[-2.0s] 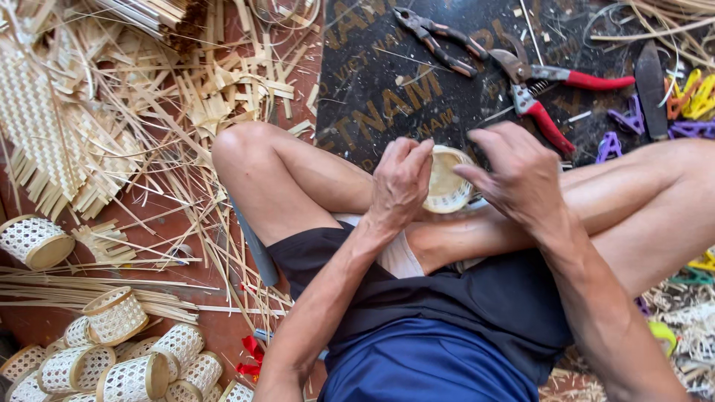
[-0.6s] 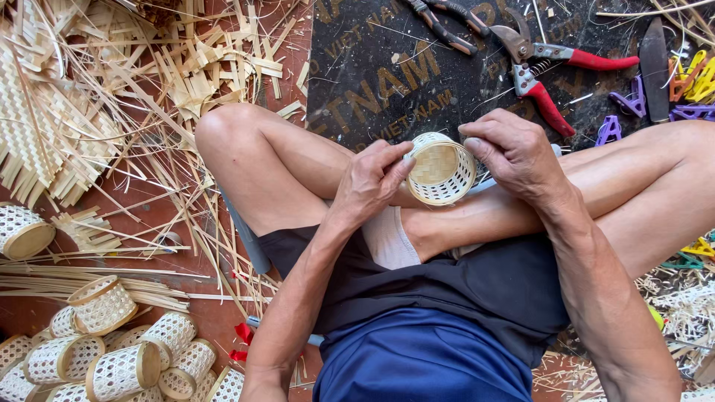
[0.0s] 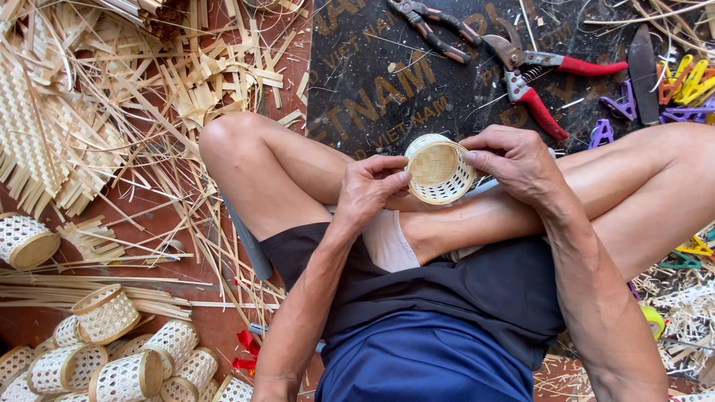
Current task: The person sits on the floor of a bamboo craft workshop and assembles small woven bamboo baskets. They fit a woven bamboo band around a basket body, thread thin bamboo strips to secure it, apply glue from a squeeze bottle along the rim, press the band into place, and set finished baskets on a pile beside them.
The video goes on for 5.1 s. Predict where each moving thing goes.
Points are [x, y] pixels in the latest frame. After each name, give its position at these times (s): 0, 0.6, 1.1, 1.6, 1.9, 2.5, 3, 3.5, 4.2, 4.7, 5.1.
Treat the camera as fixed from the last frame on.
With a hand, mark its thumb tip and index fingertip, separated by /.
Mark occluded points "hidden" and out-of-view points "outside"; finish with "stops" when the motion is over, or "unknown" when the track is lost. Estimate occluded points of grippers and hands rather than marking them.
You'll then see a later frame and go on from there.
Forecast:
small woven bamboo basket: [438, 170] [437, 165] [436, 155] [432, 140] [432, 140] [475, 192] [490, 237] [487, 258] [482, 264] [470, 253] [449, 233]
glue squeeze bottle with red cap: hidden hidden outside outside outside outside [681, 260] [625, 253] [655, 276] [664, 294] [648, 303]
left hand: [407, 173]/[409, 161] [403, 182]/[409, 154] [427, 186]/[414, 125] [440, 184]/[394, 108] [448, 183]/[403, 105] [489, 247]/[449, 143] [496, 265]/[469, 187] [488, 293]/[462, 207] [487, 293]/[456, 219] [478, 266]/[428, 221] [458, 237]/[399, 206]
right hand: [468, 156]/[461, 148] [466, 149]/[463, 146] [465, 137]/[463, 138] [463, 118]/[464, 115] outside/[695, 239] [705, 170]/outside [642, 269]/[670, 234] [591, 256]/[625, 201] [595, 271]/[629, 207] [605, 272]/[649, 225] [593, 281]/[638, 240]

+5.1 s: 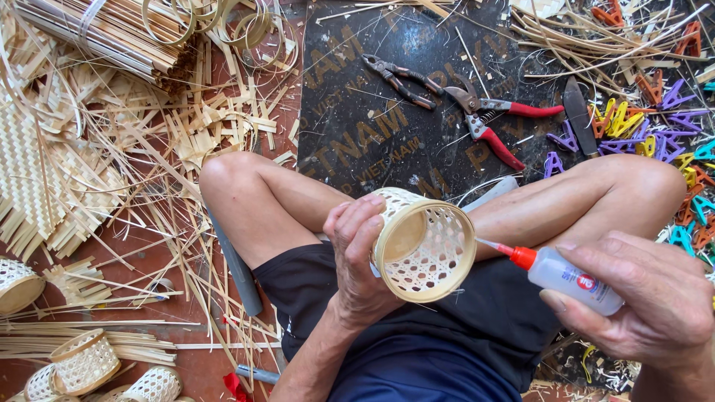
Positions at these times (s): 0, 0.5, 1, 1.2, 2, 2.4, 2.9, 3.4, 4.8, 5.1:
small woven bamboo basket: [422, 246] [420, 238] [435, 230] [434, 232] [434, 244] [451, 244] [463, 247] [462, 247] [460, 260] [454, 267]
glue squeeze bottle with red cap: [567, 278] [561, 287] [542, 304] [541, 306] [564, 312] [544, 305] [526, 288] [518, 290] [559, 274] [611, 257]
left hand: [433, 252]/[378, 222] [437, 252]/[375, 214] [445, 248]/[392, 196] [446, 251]/[394, 197] [445, 261]/[393, 212] [464, 274]/[415, 206] [470, 281]/[428, 210] [471, 282]/[430, 210] [465, 281]/[427, 217] [459, 291]/[418, 217]
right hand: [545, 282]/[571, 242] [541, 289]/[564, 252] [529, 312]/[541, 267] [528, 315]/[539, 268] [551, 324]/[559, 278] [529, 309]/[544, 264] [517, 294]/[532, 252] [512, 295]/[526, 255] [543, 279]/[559, 235] [607, 279]/[618, 237]

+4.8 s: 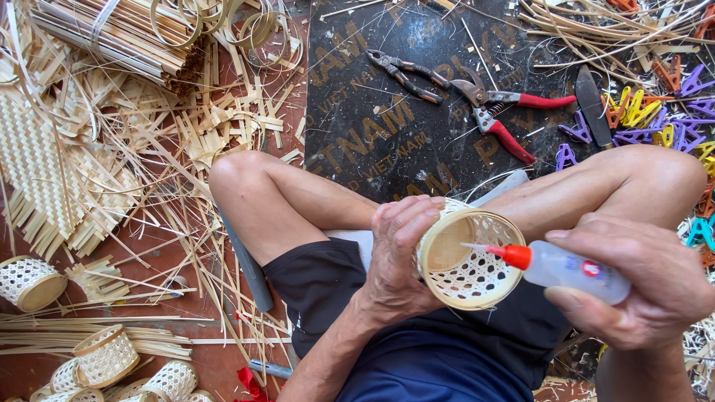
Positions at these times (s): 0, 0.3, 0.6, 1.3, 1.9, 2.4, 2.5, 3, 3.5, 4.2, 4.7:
small woven bamboo basket: [469, 256] [463, 263] [466, 292] [464, 321] [440, 305] [374, 273] [369, 263] [373, 242] [408, 159] [441, 160] [442, 161]
glue squeeze bottle with red cap: [571, 270] [628, 252] [604, 246] [591, 285] [598, 286] [574, 282] [565, 282] [544, 266] [503, 242] stops
left hand: [475, 277]/[434, 213] [468, 287]/[425, 213] [451, 302]/[429, 291] [445, 348]/[460, 356] [397, 326]/[394, 324] [430, 267]/[409, 165] [402, 267]/[358, 179] [426, 279]/[390, 221] [433, 188]/[384, 138] [468, 211]/[406, 125] [469, 223]/[407, 126]
right hand: [555, 274]/[571, 229] [623, 274]/[635, 231] [599, 266]/[607, 226] [564, 303]/[580, 244] [570, 299]/[594, 245] [550, 284]/[578, 240] [544, 286]/[570, 244] [521, 263]/[548, 232] [488, 248]/[501, 213] [490, 242]/[497, 215] [496, 252]/[503, 226]

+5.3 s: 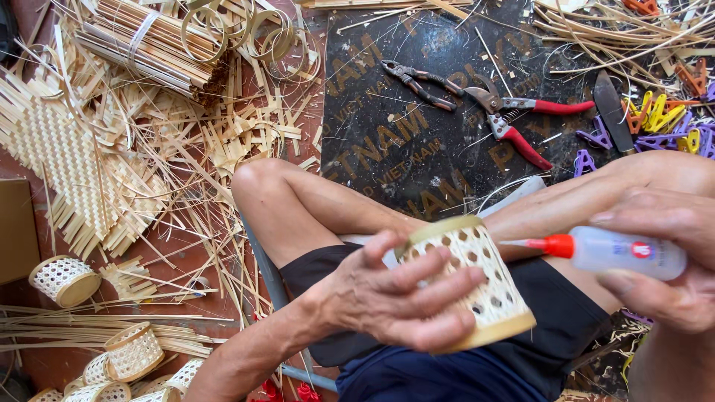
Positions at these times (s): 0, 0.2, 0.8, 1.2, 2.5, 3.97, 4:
small woven bamboo basket: [467, 285] [473, 308] [469, 313] [391, 240] [409, 199] [400, 187] [401, 188]
glue squeeze bottle with red cap: [620, 252] [573, 268] [565, 281] [594, 235] [488, 252] [468, 190] [468, 190]
left hand: [446, 304]/[460, 314] [452, 328]/[467, 346] [452, 332]/[470, 353] [400, 287]/[366, 211] [346, 210]/[420, 186] [355, 201]/[409, 173] [356, 200]/[411, 174]
right hand: [610, 273]/[607, 221] [553, 277]/[557, 235] [545, 296]/[546, 243] [569, 252]/[583, 204] [478, 268]/[472, 229] [452, 192]/[475, 166] [450, 191]/[472, 165]

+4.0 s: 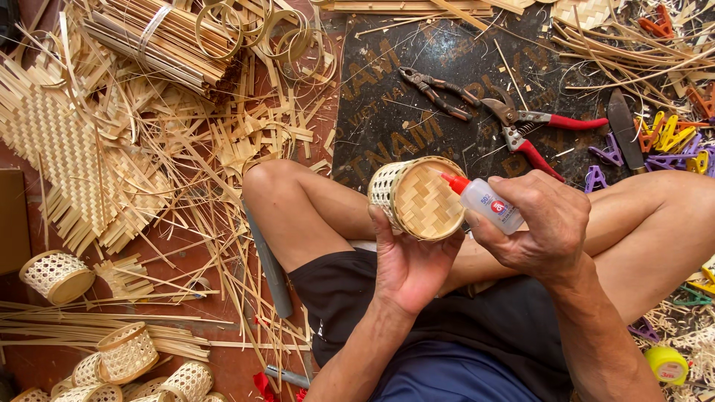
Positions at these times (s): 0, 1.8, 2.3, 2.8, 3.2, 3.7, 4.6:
small woven bamboo basket: [417, 198] [204, 354] outside hidden hidden hidden hidden
glue squeeze bottle with red cap: [489, 204] hidden [463, 142] outside outside [590, 114] [712, 281]
left hand: [371, 208]/[426, 183] [231, 336]/[214, 328] [261, 392]/outside [253, 263]/[225, 253] [361, 198]/[365, 188] [380, 193]/[385, 184] [367, 199]/[367, 187]

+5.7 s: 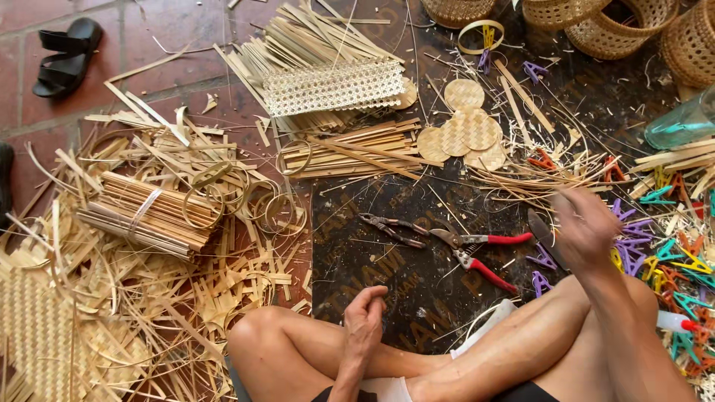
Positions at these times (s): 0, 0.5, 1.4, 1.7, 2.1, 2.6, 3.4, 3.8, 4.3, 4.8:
woven bamboo lattice band: [334, 86] [324, 82] [321, 77] [324, 70] [275, 301] outside [290, 388] [289, 388] [276, 401] outside
left hand: [378, 297]/[385, 289] [387, 284]/[387, 280] [389, 276]/[389, 272] [383, 267]/[382, 261] [285, 281]/[281, 266] [249, 344]/[249, 323] [291, 385]/[303, 354] outside/[268, 386] [291, 401]/[296, 397] outside
right hand: [560, 201]/[563, 195] [363, 106]/[366, 90] [362, 113]/[368, 87] [368, 97]/[366, 83] [371, 305]/[347, 290] outside [320, 327]/[311, 343] [319, 349]/[314, 351] [311, 357]/[307, 355] [313, 362]/[307, 355]

